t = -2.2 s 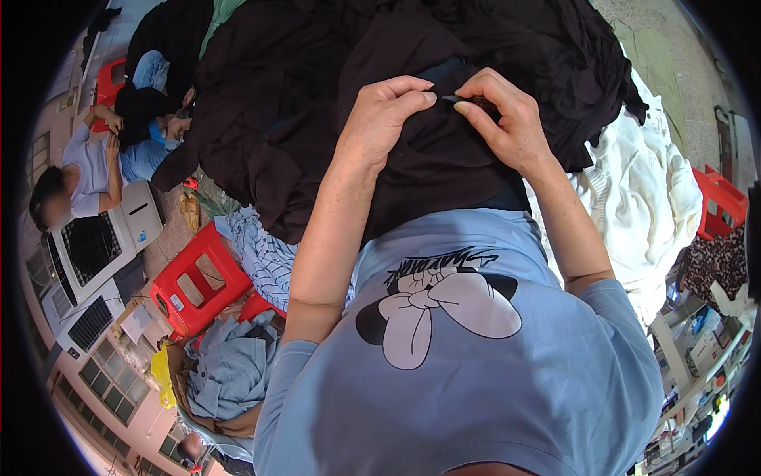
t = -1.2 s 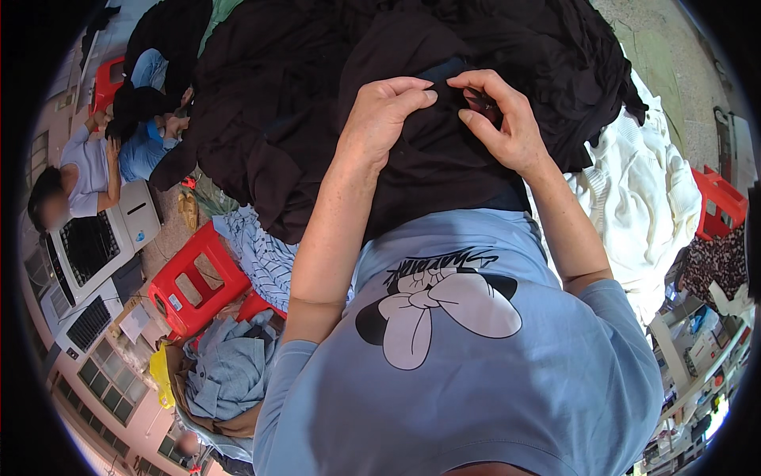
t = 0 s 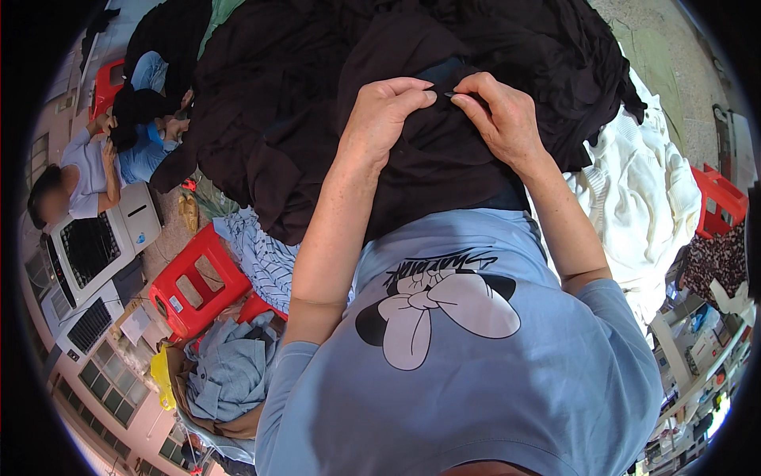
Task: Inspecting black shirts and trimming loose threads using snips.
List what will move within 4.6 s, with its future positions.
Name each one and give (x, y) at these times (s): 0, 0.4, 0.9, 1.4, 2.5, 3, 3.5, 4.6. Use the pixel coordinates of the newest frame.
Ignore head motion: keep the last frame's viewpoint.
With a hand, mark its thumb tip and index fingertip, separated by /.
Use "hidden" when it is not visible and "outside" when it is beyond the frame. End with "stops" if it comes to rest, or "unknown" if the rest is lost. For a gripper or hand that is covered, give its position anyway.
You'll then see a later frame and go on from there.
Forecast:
thread snips: (453, 95) (454, 92) (452, 93) (474, 91) (482, 80) (477, 80) stops
black shirt: (428, 143) (428, 142) (428, 143) (428, 141) (441, 130) stops
left hand: (432, 96)/(435, 89) (431, 95)/(435, 88) (432, 97)/(436, 90) (429, 95)/(432, 91) (456, 69)/(459, 71) (453, 71)/(457, 73) stops
right hand: (455, 97)/(464, 93) (455, 96)/(463, 90) (453, 97)/(462, 93) (467, 92)/(469, 85) (482, 89)/(492, 77) (477, 89)/(486, 80) stops

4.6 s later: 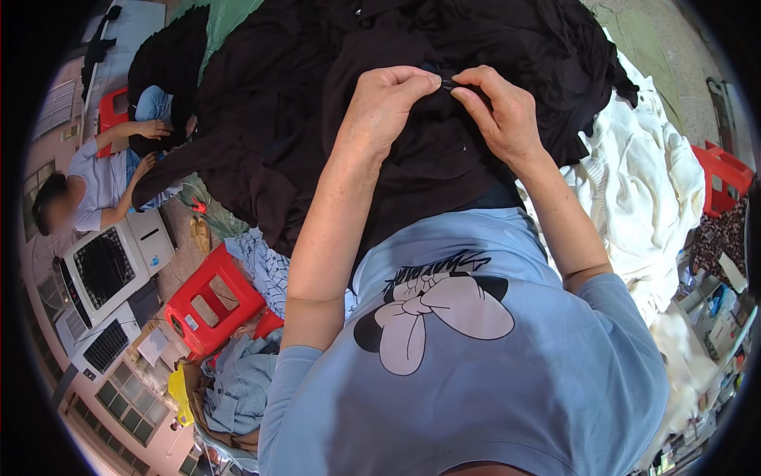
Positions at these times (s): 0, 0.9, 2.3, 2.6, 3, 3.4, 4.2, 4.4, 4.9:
thread snips: (453, 83) (454, 85) (529, 123) (547, 113) (550, 99) (537, 104) (486, 52) (476, 39) outside
black shirt: (426, 138) (427, 139) (431, 152) (349, 140) (190, 130) (122, 137) hidden hidden hidden
black shirt: hidden hidden hidden hidden hidden hidden (476, 32) (468, 36) (290, 13)
left hand: (434, 81)/(440, 82) (436, 83)/(442, 84) (440, 114)/(440, 108) (300, 72)/(309, 73) unknown
right hand: (455, 90)/(459, 82) (456, 90)/(459, 84) (521, 99)/(520, 93) (537, 91)/(535, 87) (536, 89)/(532, 84) (521, 95)/(518, 92) (496, 57)/(486, 28) (477, 43)/(475, 35) outside

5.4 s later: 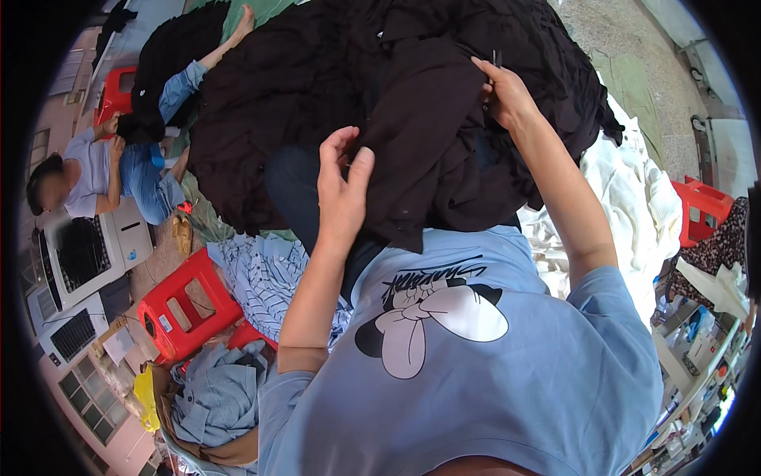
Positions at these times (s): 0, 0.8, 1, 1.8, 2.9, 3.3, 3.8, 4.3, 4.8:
thread snips: (495, 65) (513, 148) (517, 174) (529, 103) (405, 147) (473, 129) (500, 122) (475, 206) (481, 152)
black shirt: (426, 143) (456, 141) (449, 153) (447, 135) (421, 193) (422, 188) (467, 176) (451, 151) (450, 171)
left hand: (372, 151)/(355, 128) (367, 108)/(369, 92) (392, 185)/(396, 142) (432, 174)/(422, 159) (338, 192)/(348, 137) (326, 184)/(328, 136) (417, 142)/(424, 140) (436, 146)/(437, 159) (433, 148)/(433, 152)
right hand: (474, 56)/(477, 65) (539, 116)/(542, 109) (502, 167)/(501, 149) (508, 105)/(498, 100) (407, 173)/(376, 158) (466, 160)/(463, 147) (478, 136)/(482, 126) (470, 183)/(462, 170) (472, 161)/(474, 135)

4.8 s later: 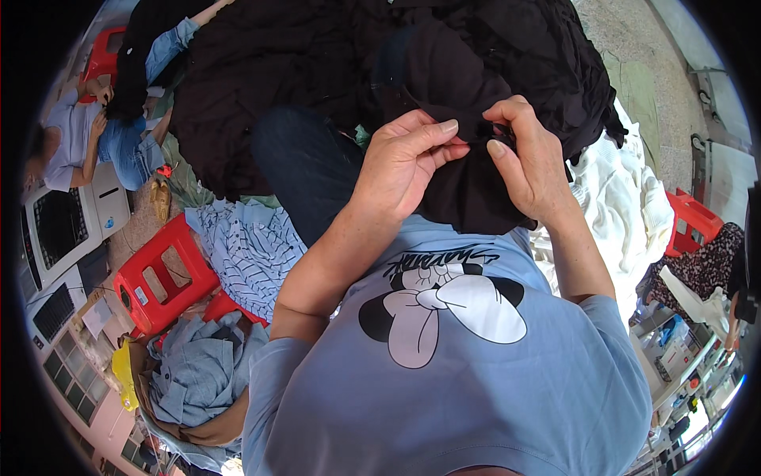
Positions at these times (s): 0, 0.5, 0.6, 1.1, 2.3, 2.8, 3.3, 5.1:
thread snips: (499, 133) (484, 114) (480, 110) (471, 112) (470, 110) (451, 159) (523, 111) (466, 104)
left hand: (447, 122)/(447, 126) (436, 106)/(417, 101) (435, 106)/(415, 101) (442, 112)/(424, 105) (444, 110)/(429, 107) (431, 99)/(429, 108) (430, 102)/(445, 129) unknown
right hand: (489, 141)/(494, 114) (482, 126)/(492, 108) (480, 123)/(489, 107) (479, 119)/(485, 109) (478, 118)/(486, 107) (462, 154)/(463, 140) (505, 117)/(512, 95) (471, 111)/(487, 107)

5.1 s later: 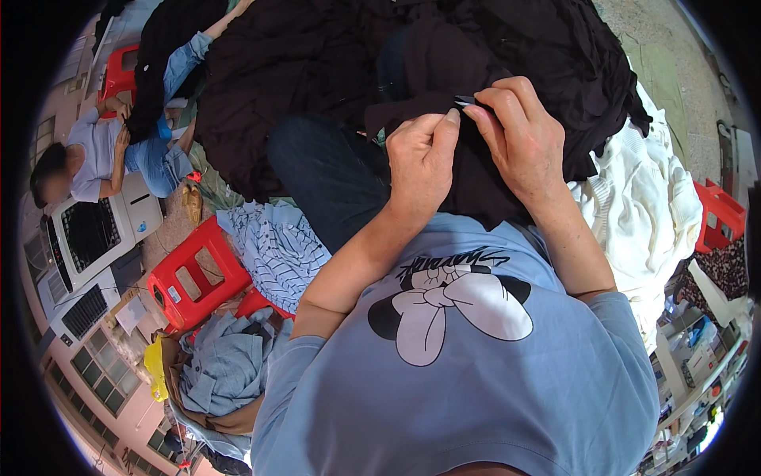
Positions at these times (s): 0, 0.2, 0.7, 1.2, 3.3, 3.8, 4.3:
thread snips: (467, 101) (468, 101) (484, 115) (471, 121) (443, 118) (481, 136) (480, 119)
black shirt: hidden (470, 143) (469, 148) (452, 142) stops
right hand: (473, 108)/(489, 103) (470, 108)/(486, 103) (476, 118)/(469, 100) (475, 126)/(469, 114) (451, 122)/(456, 109) (479, 145)/(486, 127) (478, 133)/(485, 112)

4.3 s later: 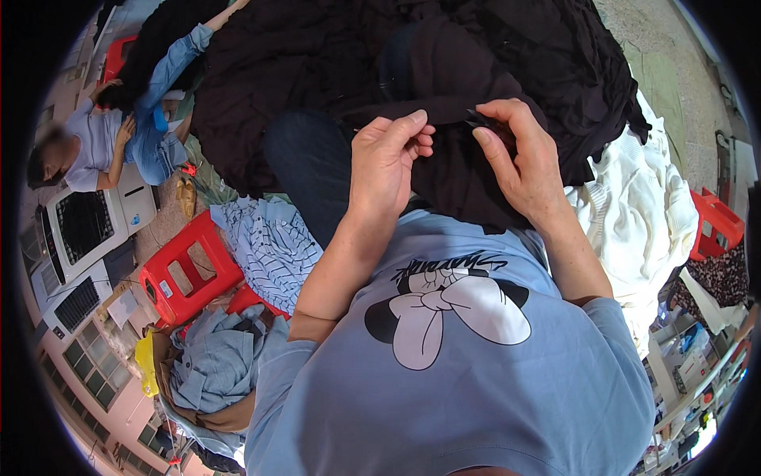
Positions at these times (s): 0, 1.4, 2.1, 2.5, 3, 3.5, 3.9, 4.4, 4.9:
thread snips: (480, 120) (448, 109) (522, 112) (532, 148) (494, 144) (431, 248) (436, 185) (559, 112) (513, 110)
black shirt: (454, 143) (454, 147) (464, 139) (467, 154) (440, 171) (422, 149) (407, 165) (330, 74) (100, 93)
left hand: (416, 114)/(420, 123) (420, 110)/(423, 120) (401, 137)/(399, 135) (358, 164)/(364, 136) (348, 192)/(362, 152) (330, 205)/(395, 177) (345, 159)/(366, 148) unknown
right hand: (477, 134)/(485, 113) (451, 117)/(462, 107) (501, 106)/(510, 96) (514, 161)/(510, 154) (470, 155)/(480, 142) (429, 220)/(420, 215) (429, 203)/(421, 176) (550, 90)/(539, 94) (506, 101)/(501, 102)

